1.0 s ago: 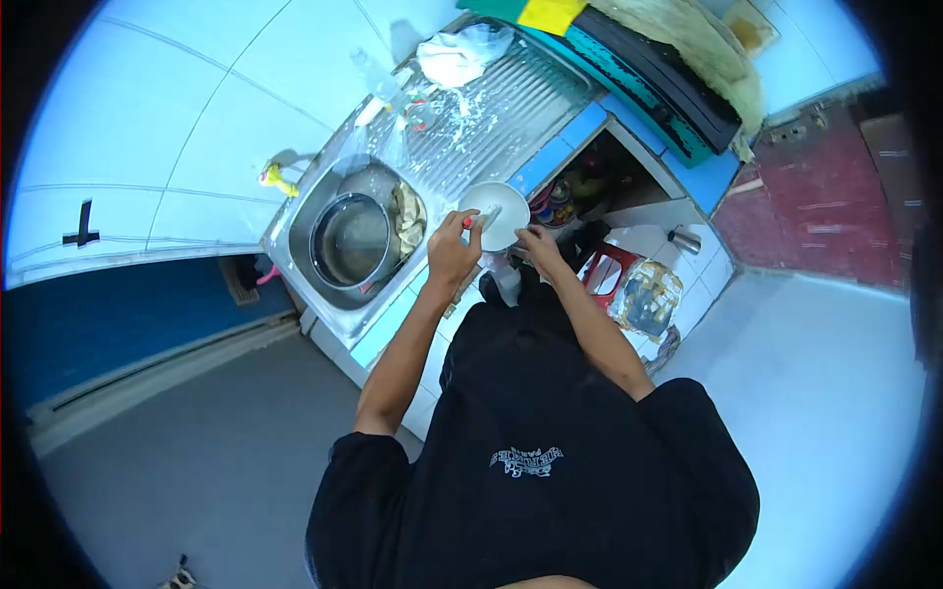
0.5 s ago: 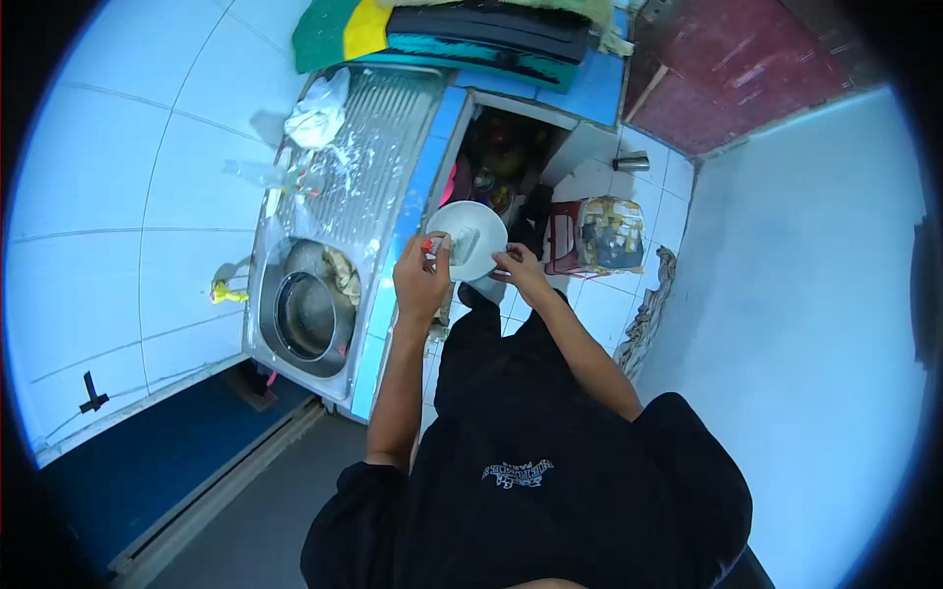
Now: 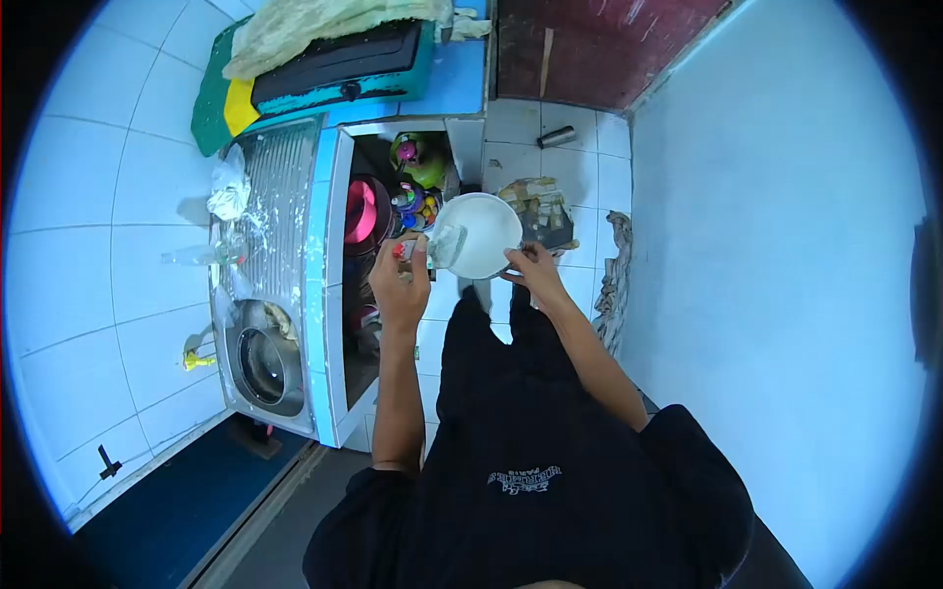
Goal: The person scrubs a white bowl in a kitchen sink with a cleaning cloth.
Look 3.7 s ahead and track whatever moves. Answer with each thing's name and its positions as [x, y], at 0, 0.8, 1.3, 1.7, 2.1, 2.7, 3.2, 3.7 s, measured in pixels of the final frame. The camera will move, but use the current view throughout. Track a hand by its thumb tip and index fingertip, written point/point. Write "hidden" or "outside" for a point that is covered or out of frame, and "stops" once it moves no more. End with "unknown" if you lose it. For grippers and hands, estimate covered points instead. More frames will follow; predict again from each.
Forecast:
white plastic bowl: [477, 236] [487, 173] [454, 192] [456, 184] [434, 149] [383, 54] outside hidden
paintbrush with red-tipped handle: [432, 247] [470, 184] [446, 199] [430, 182] [391, 139] [333, 9] hidden hidden
left hand: [420, 242]/[418, 238] [461, 174]/[457, 172] [438, 189]/[435, 187] [418, 172]/[416, 171] [382, 133]/[381, 133] [321, 13]/[321, 8] unknown
right hand: [506, 251]/[513, 245] [524, 197]/[524, 194] [492, 211]/[496, 205] [492, 197]/[497, 194] [471, 156]/[477, 156] [419, 43]/[431, 55] outside unknown

